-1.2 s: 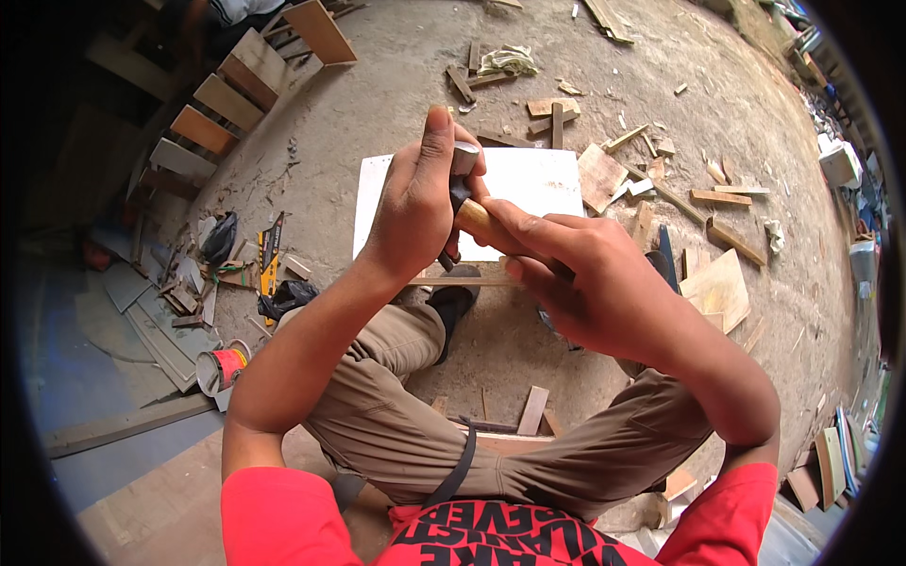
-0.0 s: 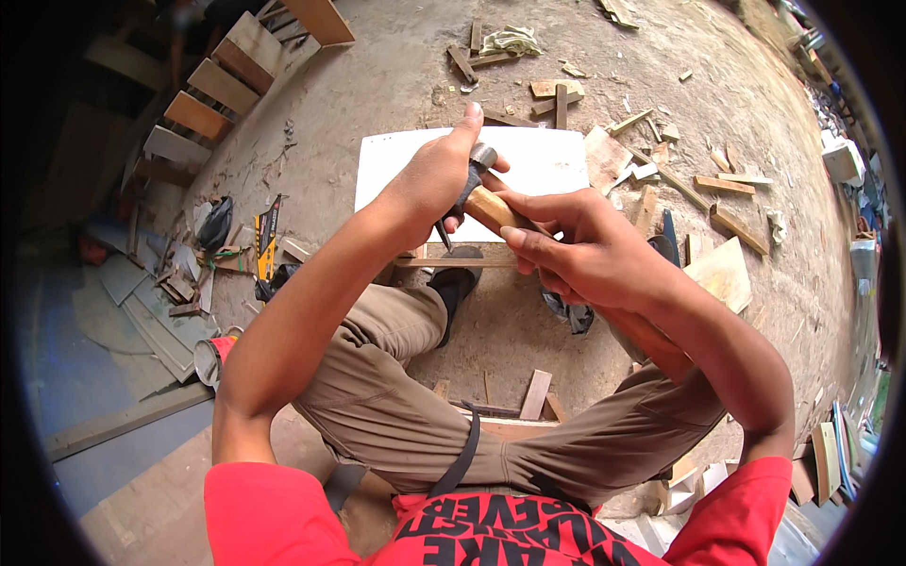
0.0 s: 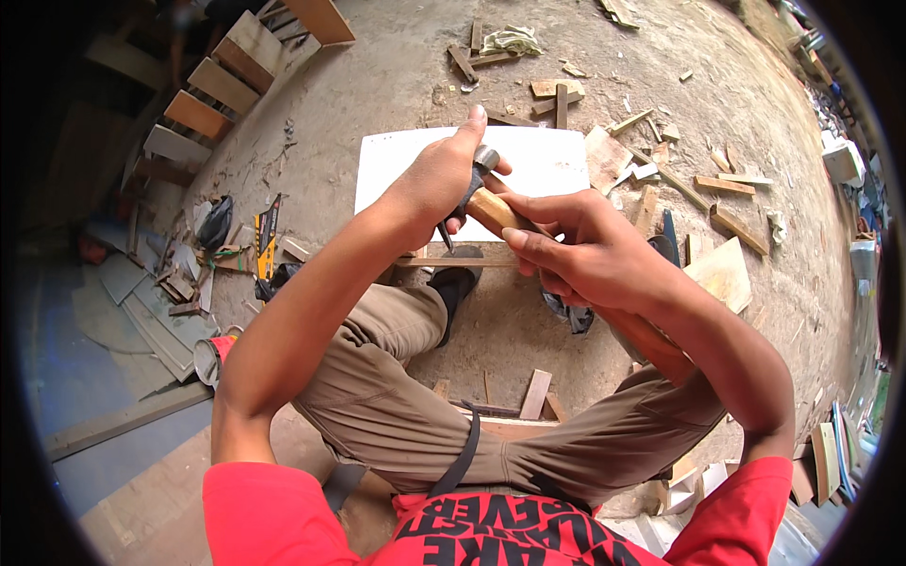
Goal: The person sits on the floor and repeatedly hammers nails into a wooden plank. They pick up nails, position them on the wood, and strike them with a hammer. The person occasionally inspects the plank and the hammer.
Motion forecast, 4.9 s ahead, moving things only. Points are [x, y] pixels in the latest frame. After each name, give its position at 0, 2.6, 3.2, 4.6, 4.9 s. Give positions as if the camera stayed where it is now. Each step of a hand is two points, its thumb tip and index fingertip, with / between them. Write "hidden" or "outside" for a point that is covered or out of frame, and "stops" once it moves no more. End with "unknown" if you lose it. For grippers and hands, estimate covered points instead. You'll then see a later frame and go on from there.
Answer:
wooden hammer handle: [573, 276] [705, 204] [823, 315] [707, 319] [728, 301]
black claw hammer head: [466, 191] [556, 203] stops
square plywood piece: hidden hidden [689, 432] [688, 409] [674, 416]
left hand: [479, 113]/[501, 170] [704, 220]/[700, 205] [834, 332]/[829, 300] [711, 319]/[709, 314] [737, 299]/[735, 289]
right hand: [514, 239]/[495, 222] [734, 268]/[722, 266] [762, 408]/[752, 403] [674, 427]/[675, 424] [665, 424]/[665, 422]

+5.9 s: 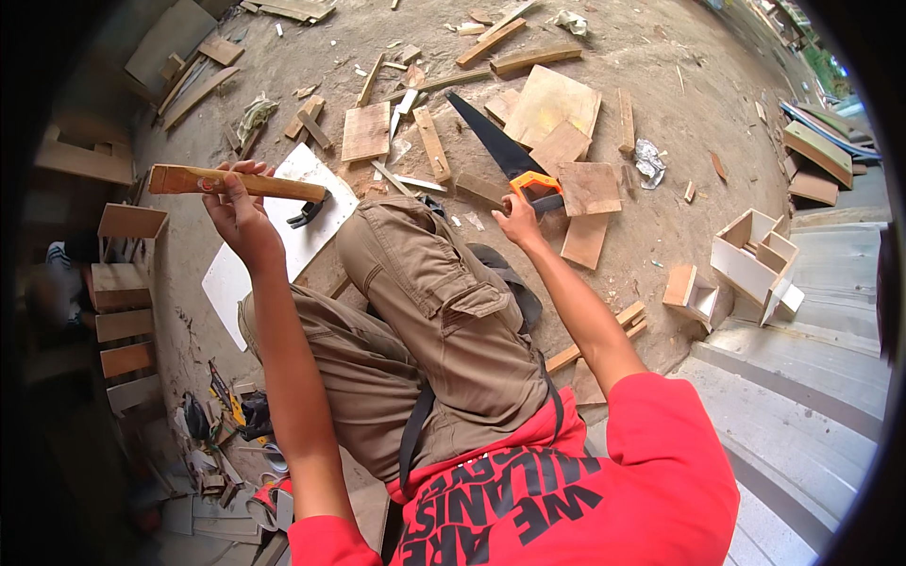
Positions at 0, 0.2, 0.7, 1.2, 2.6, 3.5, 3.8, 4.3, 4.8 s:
wooden hammer handle: [241, 184] [248, 191] [227, 200] [253, 175] [262, 182] [272, 187] [280, 187] [290, 184] [273, 190]
thick wooden block: [486, 194] [488, 192] [498, 151] [426, 35] [388, 102] [363, 149] [356, 168] [344, 168] [344, 172]
left hand: [229, 176]/[228, 166] [236, 183]/[238, 173] [206, 190]/[223, 188] [254, 157]/[268, 163] [260, 164]/[275, 174] [286, 165]/[289, 187] [297, 167]/[299, 188] [306, 167]/[308, 188] [290, 170]/[292, 188]
right hand: [496, 213]/[507, 200] [505, 202]/[504, 178] [499, 155]/[511, 141] [439, 10]/[410, 18] [388, 93]/[372, 107] [351, 177]/[376, 140] [341, 193]/[369, 158] [331, 200]/[360, 158] [330, 199]/[354, 159]

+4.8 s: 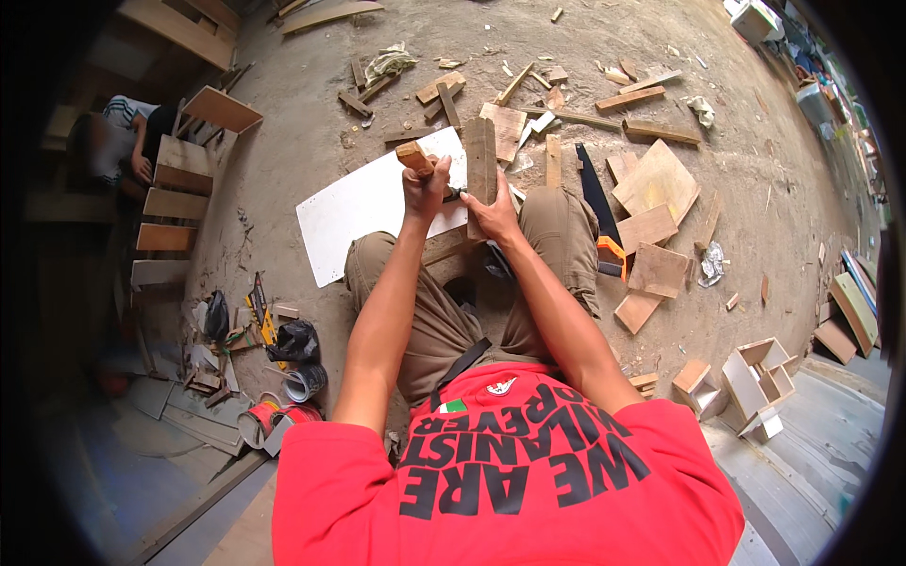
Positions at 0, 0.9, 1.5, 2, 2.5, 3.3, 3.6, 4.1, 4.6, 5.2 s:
wooden hammer handle: [423, 170] [437, 175] [445, 170] [442, 168] [428, 179] [420, 166] [406, 222] [393, 218] [393, 205] [402, 181]
thick wooden block: [481, 175] [491, 74] [361, 77] [405, 151] [402, 92] [444, 80] [525, 173] [494, 182] [463, 200] [455, 175]
left hand: [447, 160]/[442, 177] [460, 162]/[450, 186] [459, 163]/[456, 182] [462, 161]/[458, 177] [457, 169]/[460, 173] [441, 159]/[439, 174] [427, 210]/[424, 221] [409, 197]/[412, 203] [415, 196]/[417, 191] [421, 159]/[425, 156]
right hand: [462, 195]/[492, 166] [490, 148]/[538, 79] [402, 152]/[442, 55] [449, 210]/[455, 148] [432, 173]/[464, 122] [458, 167]/[486, 121] [507, 206]/[525, 194] [487, 226]/[512, 201] [476, 244]/[490, 213] [447, 218]/[485, 184]

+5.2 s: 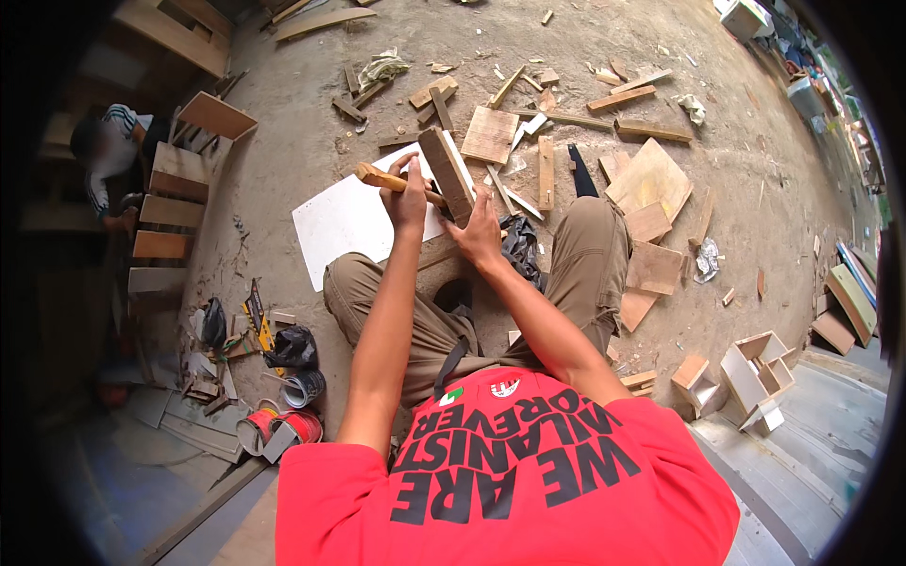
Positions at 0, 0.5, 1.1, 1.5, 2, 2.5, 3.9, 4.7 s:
wooden hammer handle: [396, 184] [422, 151] [340, 205] [326, 230] [375, 262] [359, 261] [379, 200] [372, 206]
black claw hammer head: [439, 202] [446, 207] [391, 223] [400, 209] [459, 236] [467, 244] [416, 220] [416, 214]
thick wooden block: [449, 177] [455, 177] [423, 172] [395, 181] [402, 195] stops
left hand: [414, 161]/[418, 158] [438, 131]/[438, 156] [325, 174]/[346, 191] [273, 229]/[313, 223] [308, 265]/[344, 276] [281, 251]/[319, 273] [411, 203]/[410, 205] [403, 196]/[407, 198]
right hand: [441, 220]/[479, 185] [450, 219]/[476, 184] [440, 209]/[458, 173] [421, 196]/[442, 173] [462, 191]/[467, 216] [483, 199]/[464, 216] [426, 187]/[402, 196] [438, 216]/[426, 203]

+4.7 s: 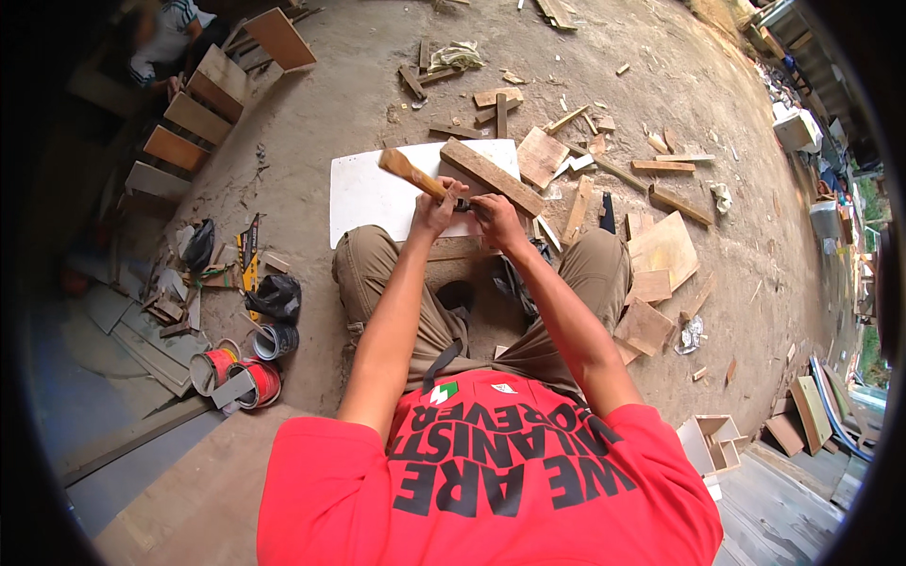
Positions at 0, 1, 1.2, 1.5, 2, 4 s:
wooden hammer handle: [422, 181] [478, 170] [473, 172] [468, 174] [465, 171] [466, 184]
left hand: [460, 184]/[458, 187] [455, 210]/[460, 195] [454, 213]/[460, 197] [455, 212]/[463, 198] [456, 210]/[462, 199] [486, 183]/[481, 189]
right hand: [478, 215]/[472, 198] [469, 172]/[473, 172] [458, 185]/[468, 179] [459, 189]/[465, 182] [455, 185]/[465, 181] [487, 187]/[505, 152]

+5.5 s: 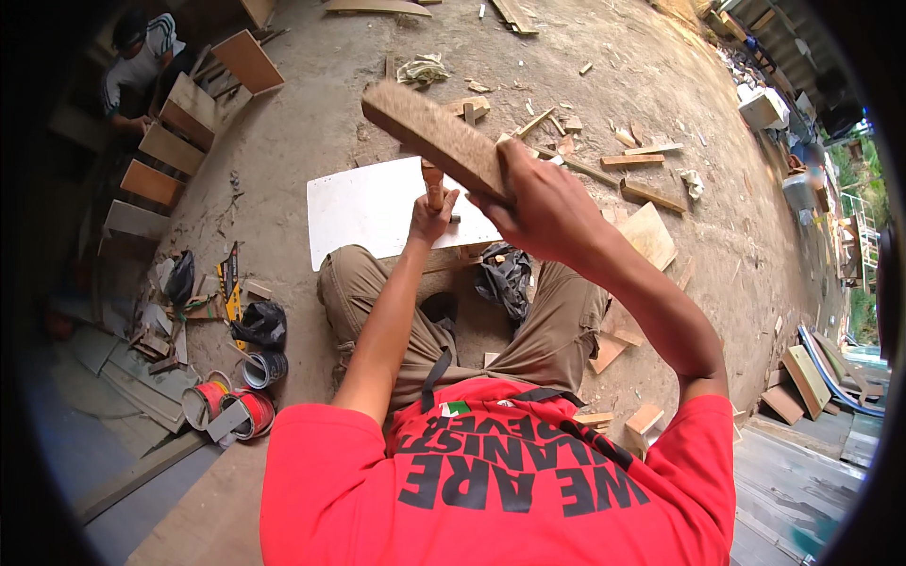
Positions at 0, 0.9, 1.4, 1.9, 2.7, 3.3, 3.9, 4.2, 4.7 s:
wooden hammer handle: [435, 191] [444, 191] [437, 186] [444, 184] [431, 190] [432, 184] [438, 177] stops
thick wooden block: [442, 141] [439, 151] [445, 60] [456, 106] [516, 172] [540, 115] [472, 19] [437, 184] [453, 48]
left hand: [457, 191]/[452, 202] [456, 192]/[451, 203] [457, 193]/[452, 198] [460, 191]/[454, 197] [462, 182]/[446, 200] [456, 167]/[446, 192] [455, 171]/[445, 193] [457, 168]/[456, 181] [456, 170]/[448, 192]
right hand: [484, 191]/[509, 155] [479, 195]/[472, 122] [472, 117]/[493, 26] [493, 168]/[510, 103] [510, 202]/[526, 190] [501, 196]/[526, 157] [512, 147]/[520, 100] [481, 233]/[490, 191] [492, 168]/[495, 141]

